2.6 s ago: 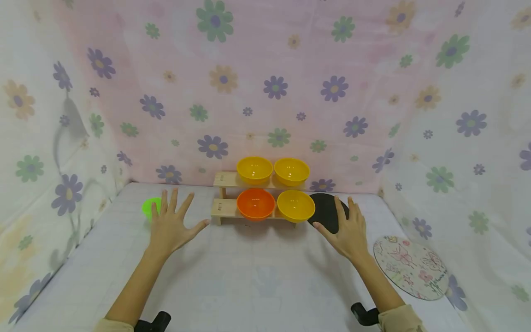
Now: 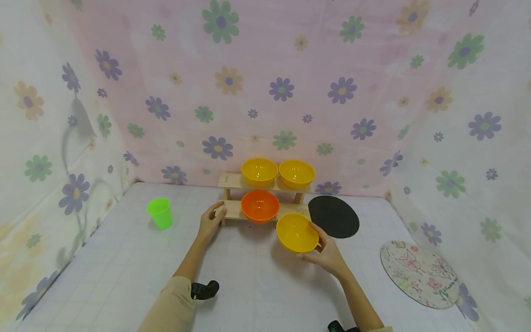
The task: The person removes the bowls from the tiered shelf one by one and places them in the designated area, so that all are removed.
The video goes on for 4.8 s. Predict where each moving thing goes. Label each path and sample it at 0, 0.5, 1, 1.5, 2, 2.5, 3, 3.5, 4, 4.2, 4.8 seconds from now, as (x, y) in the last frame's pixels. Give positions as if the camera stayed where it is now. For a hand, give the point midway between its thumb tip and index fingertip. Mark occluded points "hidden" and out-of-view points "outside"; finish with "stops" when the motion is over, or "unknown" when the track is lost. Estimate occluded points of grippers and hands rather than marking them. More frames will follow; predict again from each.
yellow plastic bowl: (297, 233) (268, 247) (248, 251) stops
orange plastic bowl: (260, 207) (260, 207) (260, 207) (260, 207) (260, 207) (260, 207) (260, 207) (263, 208) (272, 211) (275, 215) (284, 224)
right hand: (309, 238) (279, 250) (259, 252) (257, 253) (277, 232) (283, 208) (272, 209) (274, 210) (283, 215) (287, 218) (295, 227)

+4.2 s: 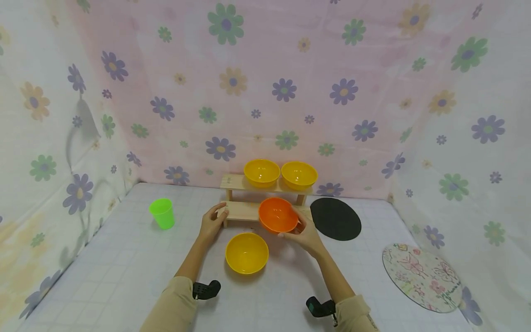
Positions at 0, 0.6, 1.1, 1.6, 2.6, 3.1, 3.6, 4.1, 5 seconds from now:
orange plastic bowl: (278, 216) (287, 226) (291, 235) (293, 243) (290, 254) stops
right hand: (290, 219) (298, 229) (303, 239) (304, 247) (302, 257) (303, 255) (318, 220) (319, 185) (310, 178)

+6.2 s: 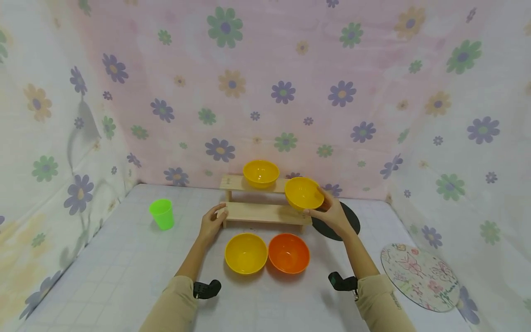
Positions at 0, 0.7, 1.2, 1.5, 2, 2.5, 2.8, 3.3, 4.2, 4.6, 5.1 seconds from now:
yellow plastic bowl: (304, 194) (311, 210) (319, 222) (327, 229) (335, 241) (334, 247) (332, 250) (329, 252) (326, 246) stops
right hand: (317, 198) (325, 216) (333, 227) (341, 236) (348, 247) (347, 253) (346, 255) (343, 258) (344, 245) (333, 214) (306, 187)

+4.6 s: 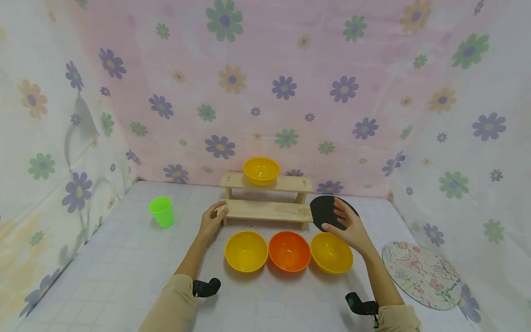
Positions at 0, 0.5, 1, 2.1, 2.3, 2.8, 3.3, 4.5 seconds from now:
yellow plastic bowl: (262, 172) (262, 172) (262, 172) (265, 174) (266, 175) (280, 183) (300, 192) (359, 229)
right hand: (335, 212) (307, 185) (288, 178) (276, 177) (278, 178) (292, 186) (312, 195) (372, 235)

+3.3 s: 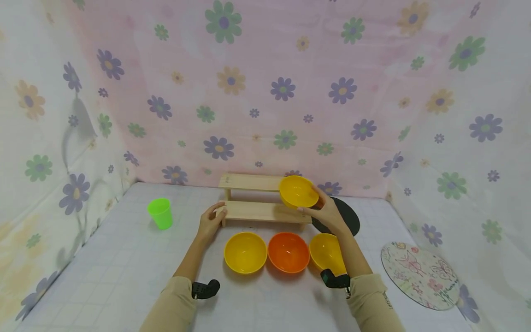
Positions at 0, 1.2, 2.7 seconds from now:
yellow plastic bowl: (299, 193) (358, 230) (372, 257)
right hand: (311, 196) (371, 236) (387, 263)

